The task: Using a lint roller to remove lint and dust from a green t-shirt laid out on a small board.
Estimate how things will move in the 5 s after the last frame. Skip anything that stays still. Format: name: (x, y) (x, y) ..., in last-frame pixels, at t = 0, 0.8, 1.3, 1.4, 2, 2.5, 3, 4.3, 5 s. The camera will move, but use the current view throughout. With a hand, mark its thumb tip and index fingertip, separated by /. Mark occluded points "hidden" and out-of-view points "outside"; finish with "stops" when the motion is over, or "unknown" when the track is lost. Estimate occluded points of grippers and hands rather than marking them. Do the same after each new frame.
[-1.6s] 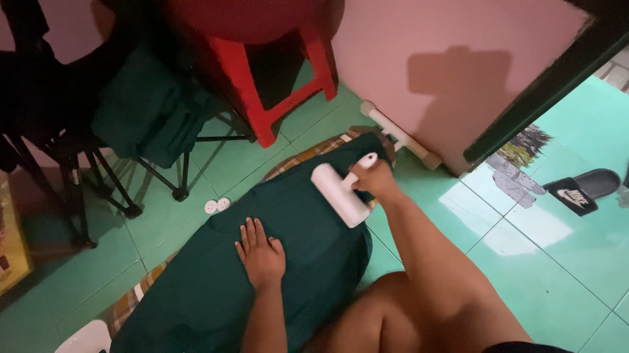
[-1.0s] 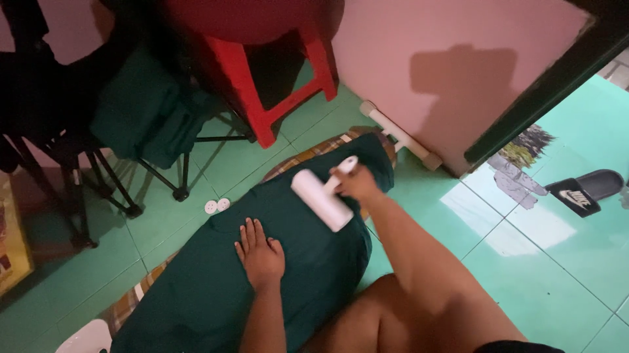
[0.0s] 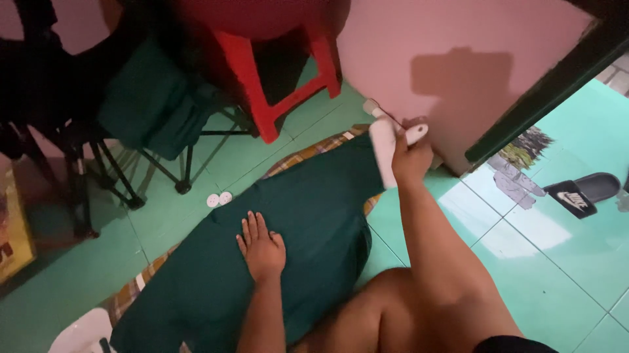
white lint roller: (387, 151) (251, 238) (220, 267) (222, 280) (226, 258) (145, 320) (169, 306) (156, 343) (202, 275)
left hand: (271, 234)/(258, 214) (257, 281)/(269, 275) (212, 289)/(218, 281) (213, 296)/(215, 291) (210, 266)/(212, 264) (128, 345)/(119, 326) (137, 315)/(142, 319) (137, 347)/outside (173, 287)/(181, 286)
right hand: (404, 126)/(405, 135) (259, 265)/(264, 264) (276, 258)/(278, 244) (283, 254)/(285, 232) (290, 249)/(291, 229) stops

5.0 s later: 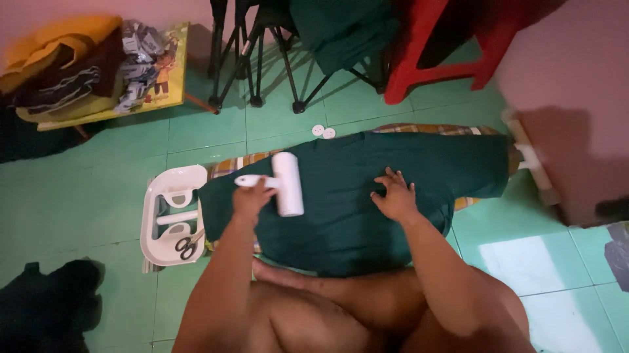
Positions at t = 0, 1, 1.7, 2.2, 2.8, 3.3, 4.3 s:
white lint roller: (285, 183) (228, 206) (229, 202) (308, 186) (307, 189) (248, 196) (291, 187)
left hand: (263, 180)/(265, 184) (215, 199)/(209, 208) (209, 196)/(208, 204) (286, 177)/(281, 184) (286, 177)/(281, 183) (216, 189)/(215, 194) (263, 179)/(260, 186)

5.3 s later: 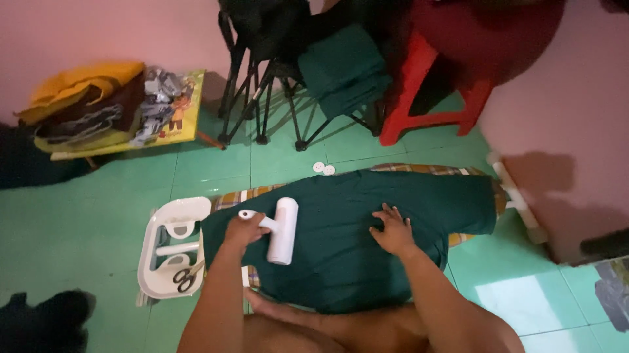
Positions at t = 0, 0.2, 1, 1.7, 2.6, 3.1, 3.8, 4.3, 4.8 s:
white lint roller: (281, 230) (249, 236) (245, 235) (247, 241) (251, 227) (252, 237) (274, 235) (249, 225) (227, 236)
left hand: (264, 215)/(260, 223) (241, 233)/(233, 225) (223, 221)/(218, 224) (230, 247)/(222, 232) (232, 224)/(224, 226) (230, 239)/(227, 230) (256, 219)/(251, 223) (219, 222)/(218, 219) (209, 228)/(203, 238)

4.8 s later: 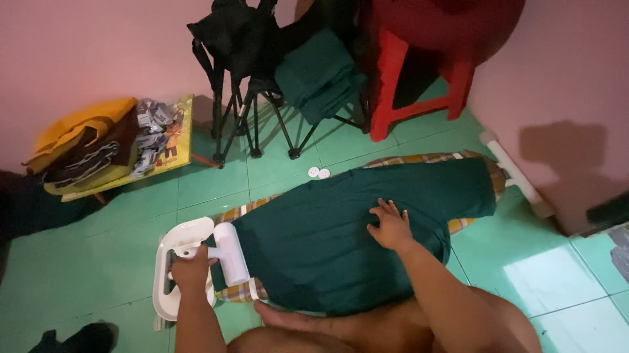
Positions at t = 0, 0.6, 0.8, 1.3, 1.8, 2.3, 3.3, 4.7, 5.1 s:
white lint roller: (228, 254) (250, 250) (232, 246) (278, 241) (258, 244) (248, 254) (225, 246) (199, 258) (274, 245)
left hand: (208, 248)/(205, 259) (227, 244)/(226, 252) (210, 243)/(213, 252) (254, 233)/(252, 242) (231, 237)/(231, 249) (217, 276)/(219, 257) (199, 244)/(201, 256) (172, 258)/(166, 271) (240, 236)/(238, 240)

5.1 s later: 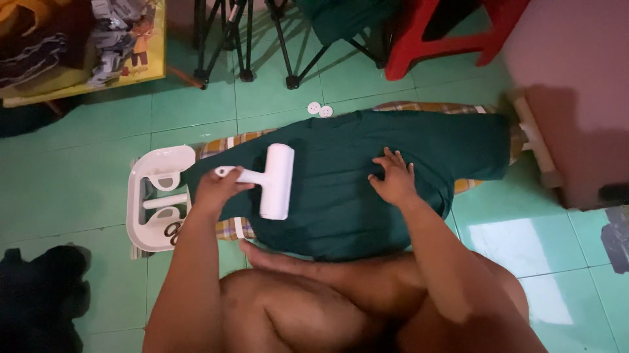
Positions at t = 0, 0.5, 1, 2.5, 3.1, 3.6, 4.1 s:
white lint roller: (274, 181) (300, 188) stops
left hand: (238, 168)/(234, 172) (313, 138)/(304, 137) (307, 134)/(305, 134) (300, 130)/(303, 128) (311, 130)/(307, 130) (290, 124)/(293, 123) (286, 115)/(287, 116)

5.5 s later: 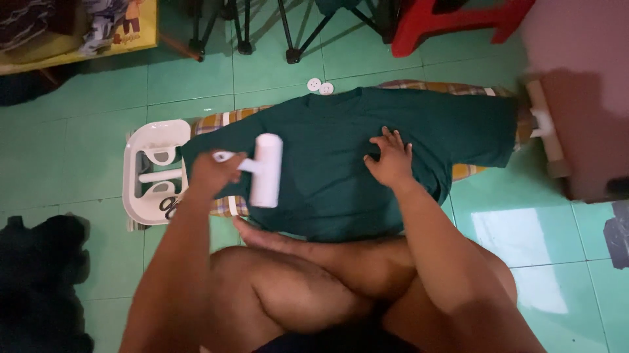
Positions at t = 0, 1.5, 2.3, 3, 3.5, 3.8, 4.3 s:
white lint roller: (263, 170) (200, 171) (236, 163) (241, 161) (210, 146) (227, 160) (216, 154)
left hand: (243, 160)/(237, 172) (160, 167)/(161, 175) (203, 146)/(202, 158) (200, 151)/(201, 167) (164, 146)/(175, 164) (187, 150)/(189, 165) (174, 150)/(181, 165)

